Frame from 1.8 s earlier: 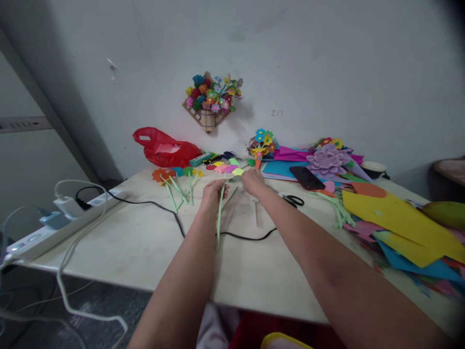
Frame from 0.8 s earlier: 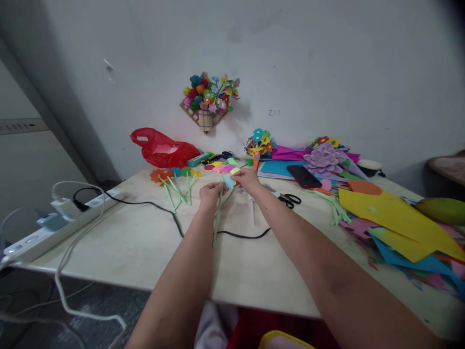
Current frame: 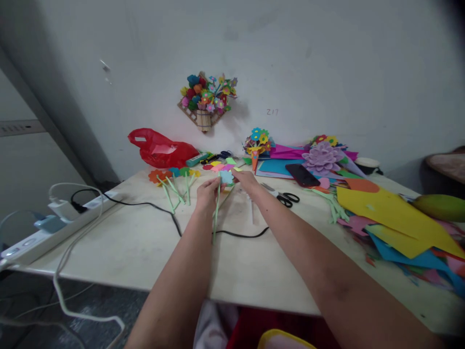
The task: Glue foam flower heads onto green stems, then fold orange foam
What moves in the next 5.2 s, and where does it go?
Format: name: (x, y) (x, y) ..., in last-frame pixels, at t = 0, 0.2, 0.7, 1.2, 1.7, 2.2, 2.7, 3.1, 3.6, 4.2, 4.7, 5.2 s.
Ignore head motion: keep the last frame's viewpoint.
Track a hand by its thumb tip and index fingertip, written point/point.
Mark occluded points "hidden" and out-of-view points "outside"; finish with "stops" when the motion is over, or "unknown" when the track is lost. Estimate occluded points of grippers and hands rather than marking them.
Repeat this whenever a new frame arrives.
light blue foam flower: (226, 177) (229, 179) (240, 177) (242, 178) (235, 177) (232, 179) stops
yellow foam flower: hidden (227, 194) (241, 191) (244, 190) (242, 193) (239, 193) stops
left hand: (220, 179)/(220, 180) (225, 180)/(224, 181) (227, 180)/(225, 181) (229, 181)/(228, 182) (232, 186)/(232, 186) (231, 186)/(232, 187) (231, 186)/(232, 187) (231, 186)/(232, 187) (231, 186)/(232, 186) (234, 187)/(231, 187) stops

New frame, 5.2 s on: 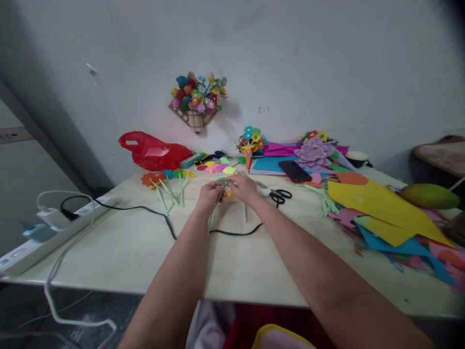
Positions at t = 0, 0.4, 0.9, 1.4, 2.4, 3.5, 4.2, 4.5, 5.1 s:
light green stem: (214, 212) (212, 215) (213, 214) (212, 216) (213, 210) (209, 211) (213, 205) (213, 195) (204, 184)
light blue foam flower: (224, 181) (224, 181) (224, 181) (222, 179) (221, 177) (213, 172) (197, 168) (198, 162) (192, 158)
yellow foam flower: (229, 193) (228, 194) (230, 194) (230, 195) (228, 182) (223, 199) (227, 211) stops
left hand: (229, 185)/(226, 186) (229, 184)/(224, 188) (228, 185)/(223, 187) (227, 184)/(223, 187) (226, 179)/(222, 181) (216, 176)/(214, 178) (203, 173)/(200, 176) stops
right hand: (231, 183)/(224, 180) (230, 184)/(225, 180) (229, 184)/(225, 183) (228, 184)/(224, 186) (231, 182)/(228, 169) (219, 191)/(211, 186) (209, 188)/(213, 196) (204, 194)/(210, 199) (206, 202)/(212, 205)

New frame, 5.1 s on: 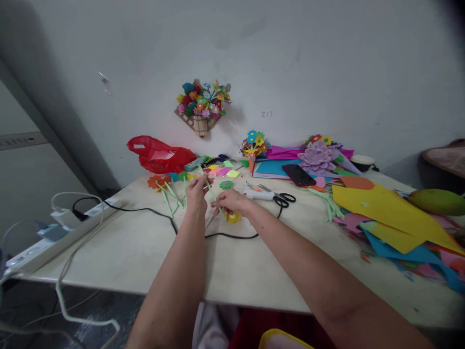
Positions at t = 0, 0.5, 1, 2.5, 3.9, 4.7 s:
light green stem: (209, 187) (204, 188) (217, 177) (210, 177) (218, 188) (222, 190)
light blue foam flower: (197, 162) (196, 154) (229, 162) (216, 157) (227, 156) (232, 163)
left hand: (207, 175)/(208, 177) (205, 172)/(204, 172) (220, 176)/(219, 177) (214, 175)/(215, 179) (222, 179)/(222, 183) (226, 179)/(227, 180)
right hand: (210, 205)/(216, 208) (221, 192)/(219, 191) (240, 158)/(231, 169) (224, 179)/(223, 182) (223, 179)/(220, 184) (240, 173)/(235, 178)

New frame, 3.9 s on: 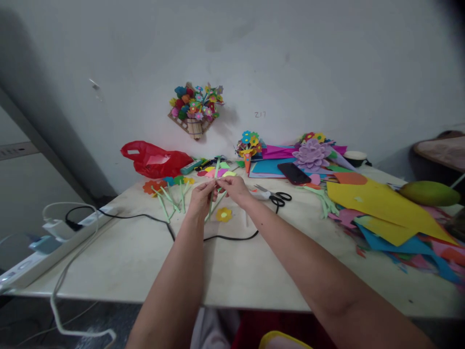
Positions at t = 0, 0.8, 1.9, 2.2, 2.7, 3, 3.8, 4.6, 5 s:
light green stem: (213, 191) (217, 193) (204, 176) (189, 180) hidden hidden (175, 197) stops
light blue foam flower: (219, 159) (225, 166) (197, 148) (181, 157) hidden hidden (170, 177) stops
light green stem: (217, 205) (217, 205) (217, 205) (217, 205) (217, 205) (217, 205) (217, 205) (215, 204) (222, 193)
left hand: (217, 181)/(217, 186) (221, 181)/(222, 182) (209, 179)/(209, 182) (195, 180)/(195, 184) unknown
right hand: (218, 182)/(216, 186) (235, 174)/(231, 179) (211, 196)/(212, 201) (219, 188)/(220, 197) (213, 191)/(215, 198) (212, 193)/(214, 200) (214, 189)/(217, 195) (230, 195)/(229, 196) (235, 183)/(238, 190)

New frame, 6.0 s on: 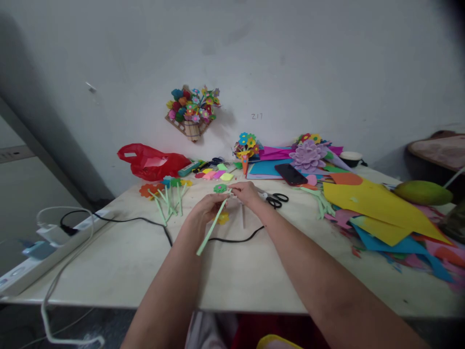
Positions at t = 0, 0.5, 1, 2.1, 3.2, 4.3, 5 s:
light green stem: (214, 224) (201, 218) (206, 225) (211, 225) (217, 224) (207, 219) (210, 216)
white hot glue gun: (261, 195) (261, 195) (261, 195) (261, 195) (261, 195) hidden (253, 178)
left hand: (227, 196)/(227, 197) (223, 195)/(225, 195) (224, 196)/(225, 195) (230, 194)/(228, 197) (229, 195)/(227, 195) (220, 190)/(218, 189) (221, 192)/(222, 189)

